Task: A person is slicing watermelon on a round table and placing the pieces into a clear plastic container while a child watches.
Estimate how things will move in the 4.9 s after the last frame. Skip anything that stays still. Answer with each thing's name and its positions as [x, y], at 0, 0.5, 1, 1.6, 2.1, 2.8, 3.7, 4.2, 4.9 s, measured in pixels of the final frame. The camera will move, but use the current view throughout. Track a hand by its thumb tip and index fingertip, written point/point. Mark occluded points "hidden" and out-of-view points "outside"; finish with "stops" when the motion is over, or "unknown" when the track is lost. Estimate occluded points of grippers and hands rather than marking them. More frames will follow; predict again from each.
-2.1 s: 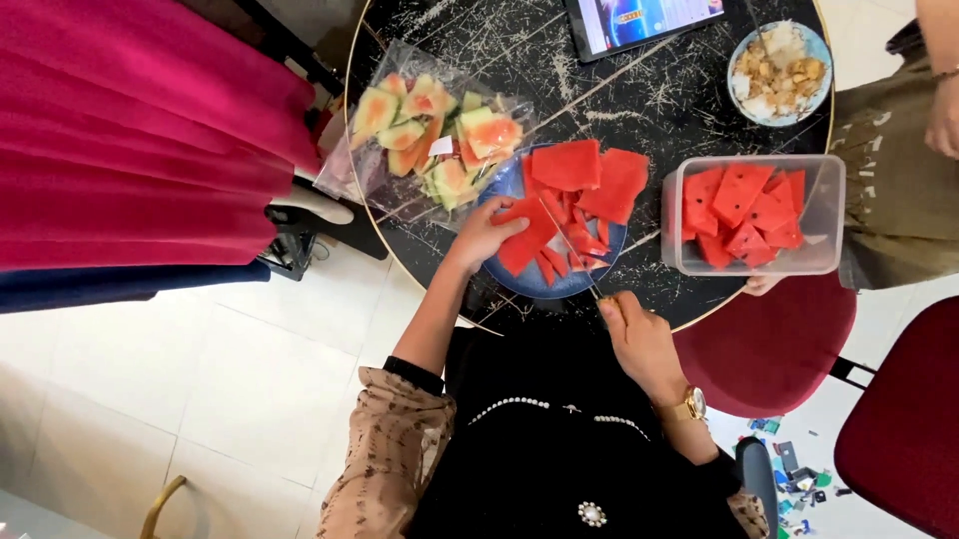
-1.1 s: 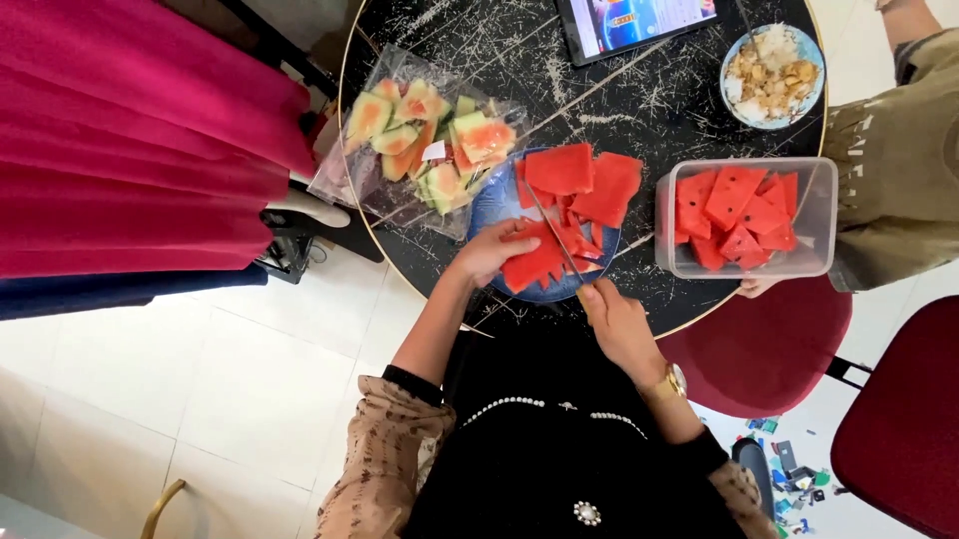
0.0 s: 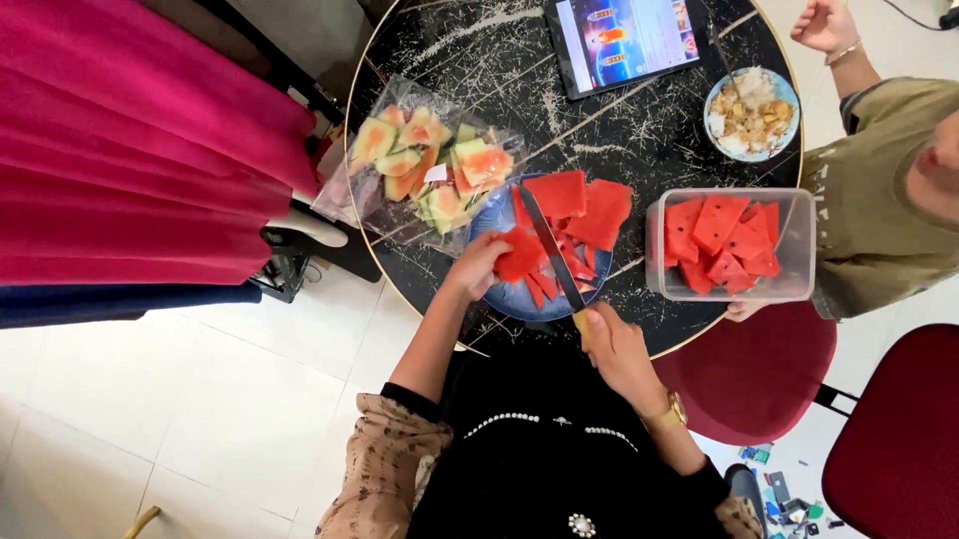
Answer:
knife with yellow handle: [559, 264] [546, 251] [550, 270] [546, 254] [548, 268] [542, 252] [541, 267] [532, 258] [620, 253]
red watermelon slice: [517, 253] [535, 279] [519, 251] [524, 266] [516, 245] [531, 269] [520, 256] [531, 277] hidden
left hand: [516, 244]/[514, 238] [545, 266]/[544, 259] [528, 240]/[521, 231] [535, 256]/[534, 242] [520, 241]/[518, 226] [539, 255]/[537, 236] [523, 256]/[531, 235] [537, 270]/[544, 248] [553, 223]/[543, 192]
right hand: [591, 310]/[584, 340] [573, 282]/[565, 312] [582, 312]/[577, 327] [577, 280]/[560, 314] [583, 304]/[578, 331] [566, 285]/[566, 303] [573, 308]/[568, 317] [556, 285]/[555, 305] [650, 293]/[615, 315]

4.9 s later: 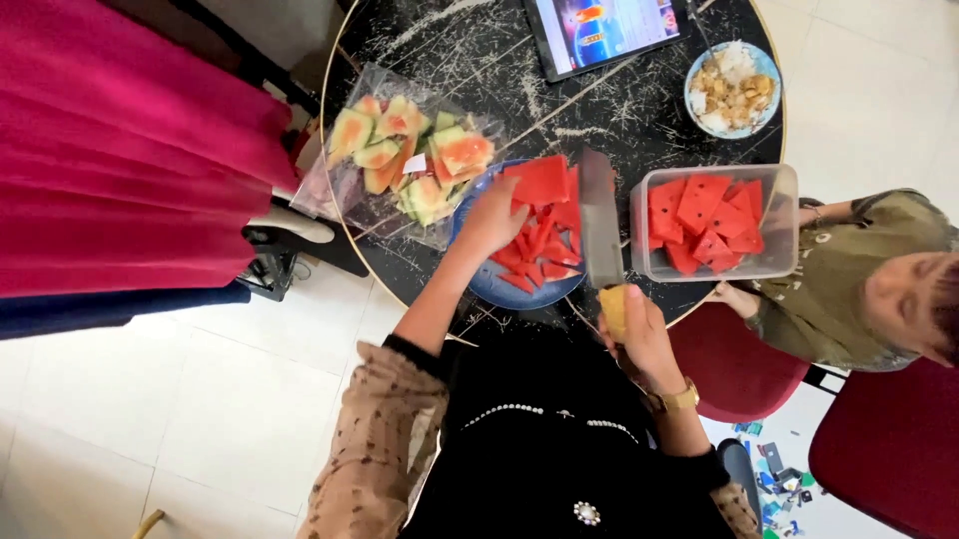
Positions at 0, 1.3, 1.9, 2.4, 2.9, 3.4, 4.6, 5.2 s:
knife with yellow handle: [602, 243] [588, 254] [565, 259] [546, 258] [543, 243] [538, 255] [529, 242] [534, 258]
red watermelon slice: [538, 181] [518, 200] [514, 220] [507, 235] [508, 244] [511, 247] [514, 256] [508, 247]
left hand: [535, 215]/[524, 183] [524, 193]/[511, 181] [508, 223]/[494, 199] [506, 231]/[497, 209] [506, 238]/[496, 221] [519, 239]/[515, 226] [513, 251]/[523, 239] [512, 241]/[519, 231]
right hand: [633, 282]/[599, 306] [619, 295]/[592, 325] [593, 306]/[587, 318] [578, 304]/[578, 311] [575, 282]/[565, 306] [571, 295]/[566, 301] [561, 276]/[557, 303] [565, 295]/[561, 305]

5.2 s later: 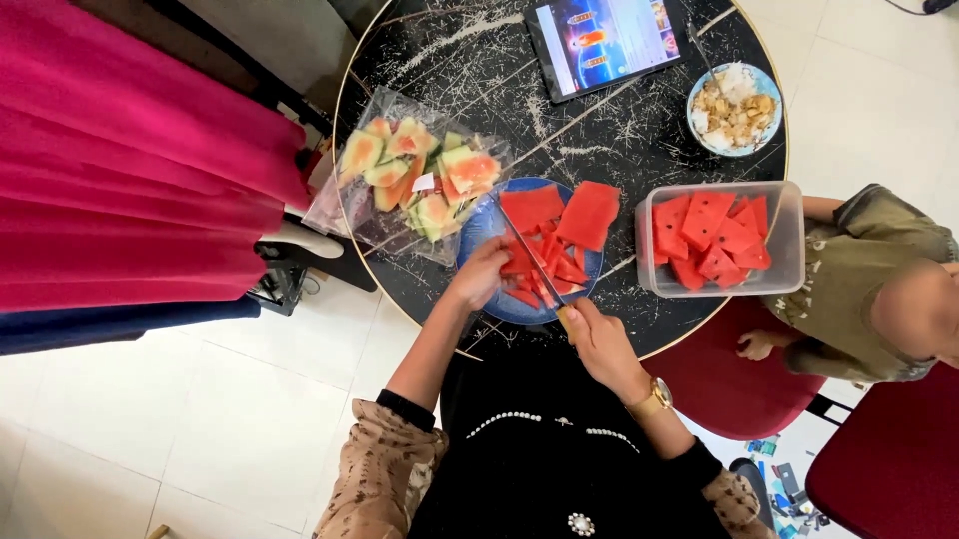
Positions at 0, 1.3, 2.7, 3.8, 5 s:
knife with yellow handle: [539, 269] [539, 252] [552, 247] [605, 254] [549, 268]
red watermelon slice: [532, 207] [532, 207] [532, 207] [529, 214] [507, 260]
left hand: [518, 254]/[525, 243] [514, 259]/[523, 241] [526, 270]/[521, 234] [525, 236]/[513, 202] [505, 251]/[502, 237]
right hand: [571, 306]/[567, 316] [572, 291]/[566, 318] [582, 281]/[565, 315] [635, 292]/[603, 321] [584, 314]/[580, 319]

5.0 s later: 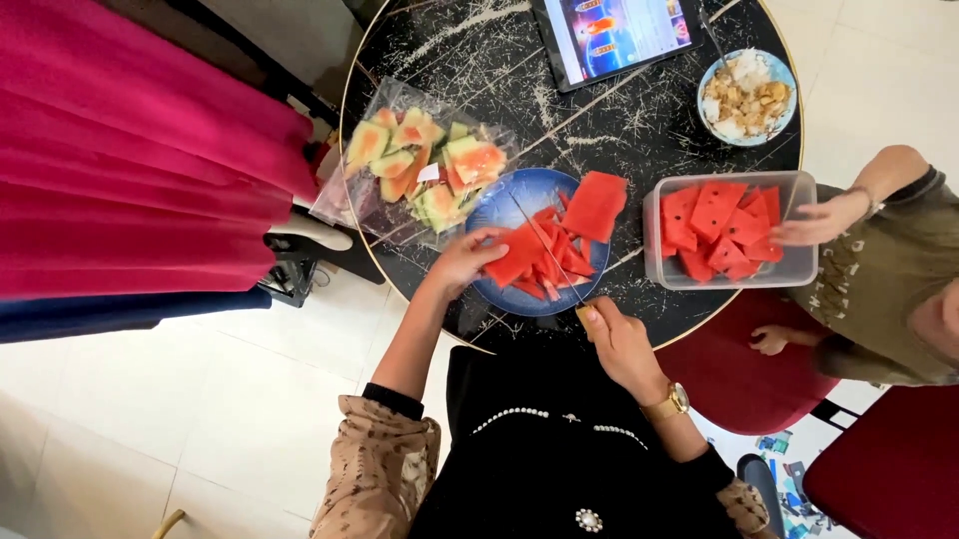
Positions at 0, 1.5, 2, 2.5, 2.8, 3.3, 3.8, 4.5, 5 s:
knife with yellow handle: [556, 262] [538, 251] [547, 263] [539, 246] [542, 262] [531, 246] [538, 255] [530, 244] [563, 234]
red watermelon slice: [514, 253] [529, 277] [511, 249] [526, 266] [513, 249] [530, 265] [516, 249] [532, 264] hidden
left hand: [512, 244]/[509, 230] [534, 263]/[534, 258] [509, 238]/[509, 233] [527, 252]/[526, 245] [517, 244]/[519, 234] [530, 252]/[534, 238] [515, 239]/[521, 225] [533, 251]/[539, 236] [527, 241]/[525, 216]
right hand: [591, 308]/[587, 313] [571, 288]/[565, 312] [585, 310]/[576, 322] [572, 285]/[566, 305] [583, 309]/[572, 316] [562, 278]/[559, 300] [579, 300]/[572, 321] [560, 278]/[561, 302] [594, 268]/[580, 304]

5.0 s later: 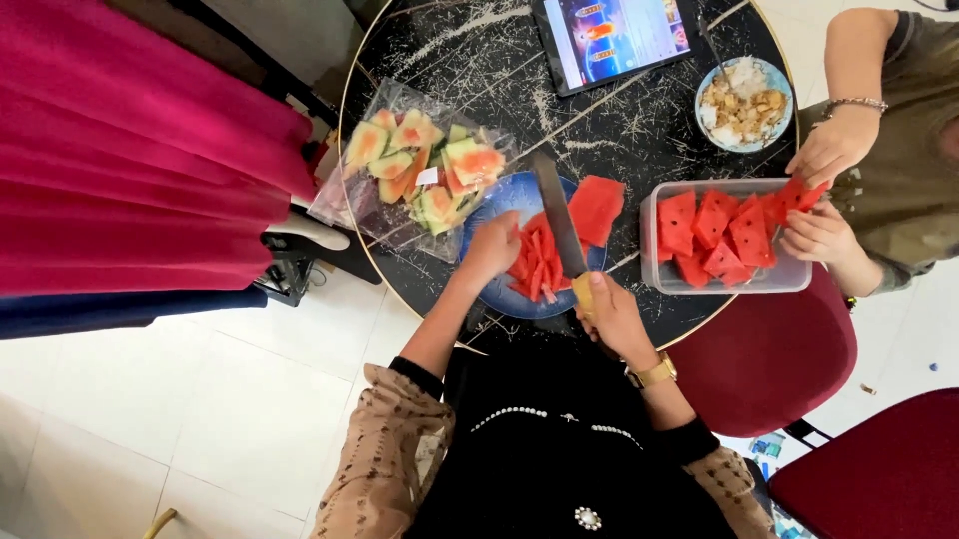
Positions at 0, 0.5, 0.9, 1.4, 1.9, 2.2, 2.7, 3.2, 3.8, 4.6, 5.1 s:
knife with yellow handle: [563, 237] [632, 265] [636, 265] [654, 263] [676, 253] [658, 255] [607, 256] [560, 279] [552, 258] [547, 257] [548, 265]
red watermelon slice: [595, 210] [595, 210] [595, 210] [595, 210] [607, 201] [604, 211] [553, 222] [509, 257] [522, 279] [519, 274] [515, 260]
left hand: [527, 243]/[526, 219] [530, 260]/[545, 244] [550, 314]/[583, 282] [567, 296]/[585, 256] [606, 226]/[573, 203] [602, 221]/[588, 213] [544, 223]/[528, 199] [505, 246]/[494, 227] [523, 265]/[518, 247] [522, 256]/[520, 245] [521, 250]/[519, 237]
right hand: [593, 271]/[579, 307] [659, 307]/[622, 325] [667, 308]/[628, 327] [685, 307]/[645, 324] [708, 302]/[665, 319] [686, 302]/[653, 319] [639, 299]/[616, 328] [594, 319]/[589, 326] [582, 301]/[575, 327] [579, 299]/[571, 324] [580, 307]/[572, 313]

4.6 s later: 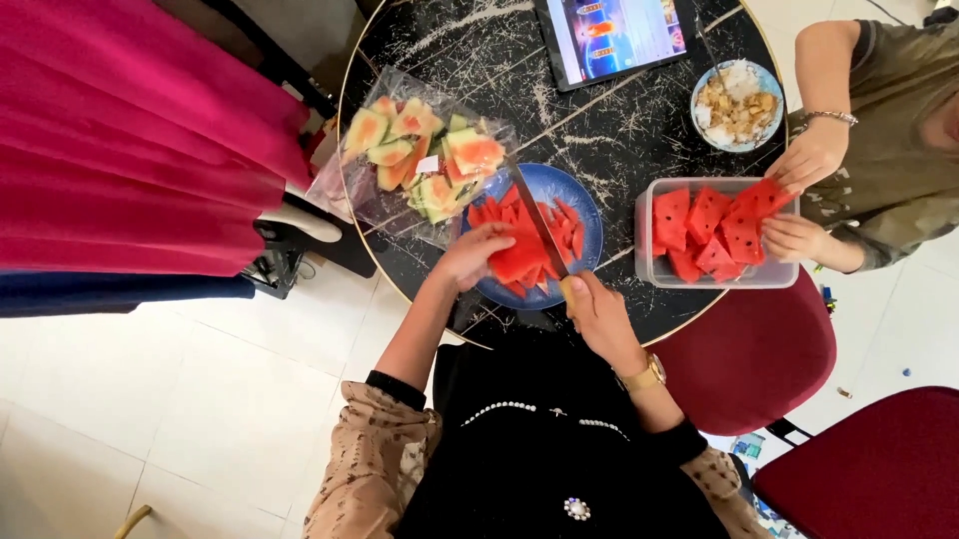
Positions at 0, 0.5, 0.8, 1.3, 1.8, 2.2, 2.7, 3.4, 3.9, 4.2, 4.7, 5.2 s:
knife with yellow handle: [545, 237] [546, 245] [537, 221] [544, 241] [531, 223] [544, 231] [532, 226] [538, 240] [529, 231] [527, 226] [532, 246] [524, 246]
red watermelon slice: [517, 253] [513, 239] [521, 251] [513, 230] [521, 255] [511, 232] [525, 249] [511, 232] [529, 253] [526, 257] [509, 232] [525, 241]
left hand: [520, 238]/[517, 227] [519, 231]/[516, 219] [524, 237]/[523, 226] [517, 224]/[517, 213] [528, 245]/[533, 230] [509, 225]/[507, 219] [529, 233]/[525, 224] [503, 227]/[508, 211] [528, 243]/[537, 227] [528, 244]/[532, 229] [506, 227]/[511, 209] [511, 230]/[524, 223]
right hand: [576, 277]/[567, 304] [578, 286]/[568, 293] [566, 256]/[554, 288] [577, 284]/[566, 292] [559, 261]/[556, 287] [577, 273]/[565, 298] [564, 272]/[560, 287] [574, 283]/[564, 312] [561, 278]/[557, 298] [562, 263]/[556, 295] [569, 290]/[565, 306] [558, 286]/[559, 297]

